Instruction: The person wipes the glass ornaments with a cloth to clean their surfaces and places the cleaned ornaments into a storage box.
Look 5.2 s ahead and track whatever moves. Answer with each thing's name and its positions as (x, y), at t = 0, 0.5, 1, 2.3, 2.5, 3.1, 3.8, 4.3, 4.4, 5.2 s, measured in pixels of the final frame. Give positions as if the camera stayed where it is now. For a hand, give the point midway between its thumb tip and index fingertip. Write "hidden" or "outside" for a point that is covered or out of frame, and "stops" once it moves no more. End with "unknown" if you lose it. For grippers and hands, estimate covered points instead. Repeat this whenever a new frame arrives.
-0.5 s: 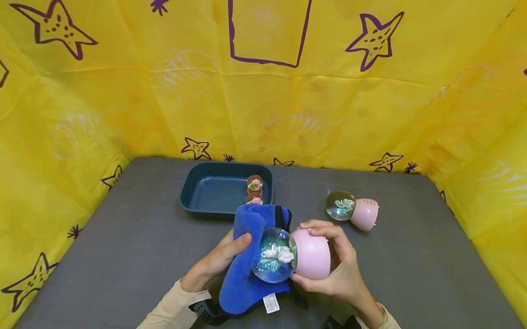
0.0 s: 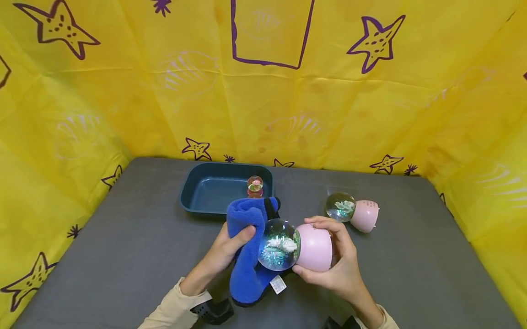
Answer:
blue cloth: (248, 250) (256, 259) (262, 239) (256, 239) (252, 245) (245, 240) (251, 240) (244, 234) (244, 233) (254, 249)
snow globe with pink base: (296, 246) (302, 239) (300, 240) (283, 244) (280, 246) (287, 244) (284, 248) (288, 246) (289, 245) (293, 238)
left hand: (254, 223) (264, 232) (267, 235) (262, 226) (259, 224) (252, 218) (253, 217) (247, 211) (248, 212) (260, 222)
right hand: (302, 249) (307, 242) (301, 238) (291, 255) (289, 258) (294, 252) (290, 259) (302, 251) (303, 249) (303, 239)

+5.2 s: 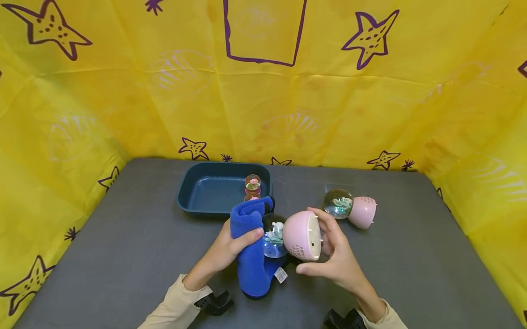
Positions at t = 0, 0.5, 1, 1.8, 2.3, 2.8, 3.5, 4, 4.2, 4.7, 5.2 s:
blue cloth: (251, 248) (253, 250) (258, 251) (246, 235) (247, 242) (255, 240) (246, 235) (245, 238) (241, 236) (244, 234) (243, 231)
snow globe with pink base: (290, 236) (294, 231) (292, 234) (287, 240) (288, 249) (294, 244) (292, 245) (286, 251) (288, 246) (287, 242) (291, 236)
left hand: (257, 221) (260, 220) (267, 226) (248, 219) (253, 219) (260, 225) (251, 219) (250, 217) (247, 218) stops
right hand: (300, 237) (300, 233) (295, 230) (283, 248) (283, 253) (289, 249) (286, 254) (282, 258) (285, 253) (287, 249) (293, 240)

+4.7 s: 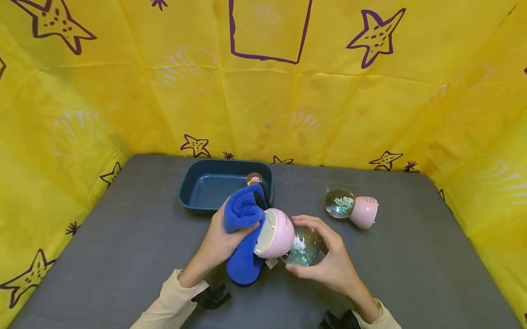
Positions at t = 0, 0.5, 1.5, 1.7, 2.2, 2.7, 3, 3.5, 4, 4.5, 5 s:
blue cloth: (245, 231) (244, 229) (244, 237) (245, 243) (262, 249) (253, 248) (249, 248) (257, 247) (245, 258) (241, 246) (251, 267)
snow globe with pink base: (289, 240) (292, 234) (285, 253) (285, 254) (292, 245) (287, 257) (285, 258) (288, 256) (284, 269) (288, 259) (306, 245)
left hand: (249, 211) (246, 214) (257, 224) (257, 224) (271, 258) (265, 233) (262, 228) (267, 238) (251, 250) (248, 231) (257, 232)
right hand: (289, 247) (294, 238) (287, 254) (286, 255) (287, 247) (284, 259) (285, 259) (282, 259) (288, 271) (293, 259) (315, 243)

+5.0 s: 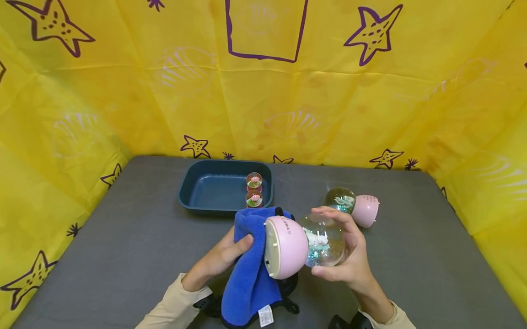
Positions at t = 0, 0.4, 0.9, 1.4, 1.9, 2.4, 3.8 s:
blue cloth: (249, 267) (249, 254) (243, 249) (248, 248) (244, 243) (255, 256) (248, 238)
snow globe with pink base: (305, 244) (298, 244) (292, 241) (295, 238) (294, 237) (301, 234) (300, 226)
left hand: (256, 231) (257, 234) (253, 226) (254, 224) (253, 219) (260, 223) (251, 214)
right hand: (314, 242) (306, 241) (300, 241) (305, 237) (303, 241) (306, 236) (310, 233)

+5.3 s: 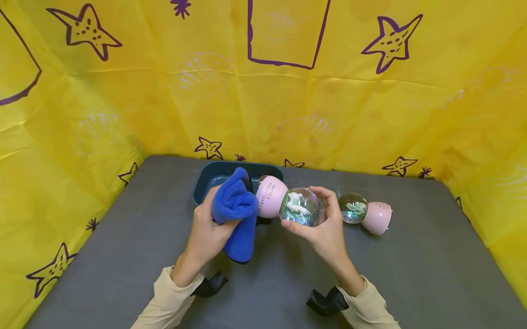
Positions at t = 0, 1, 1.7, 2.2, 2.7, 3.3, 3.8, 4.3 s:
blue cloth: (236, 214) (174, 194) (172, 197) (173, 198) (177, 198) (184, 200) (196, 205) (210, 210)
snow globe with pink base: (288, 203) (237, 182) (216, 186) (209, 183) stops
left hand: (234, 201) (170, 178) (168, 180) (170, 181) (173, 183) (182, 184) (197, 190) (212, 194)
right hand: (295, 207) (238, 182) (215, 185) (204, 182) (210, 178) (227, 186) (250, 198) (279, 209)

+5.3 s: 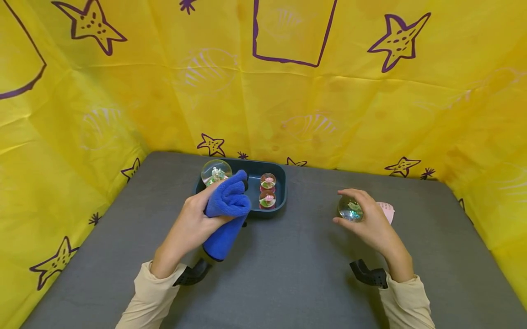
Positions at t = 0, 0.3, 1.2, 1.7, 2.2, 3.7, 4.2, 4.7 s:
blue cloth: (227, 213) (229, 213) (229, 214) (229, 213) (228, 212) (255, 232) (250, 240) (242, 239)
snow globe with pink base: (363, 212) (364, 212) (365, 211) (358, 209) (334, 206) (294, 227) (292, 229) (288, 235)
left hand: (229, 197) (231, 198) (232, 199) (231, 198) (230, 196) (262, 221) (257, 220) (251, 221)
right hand: (335, 207) (351, 209) (370, 215) (362, 213) (340, 209) (296, 230) (293, 233) (291, 237)

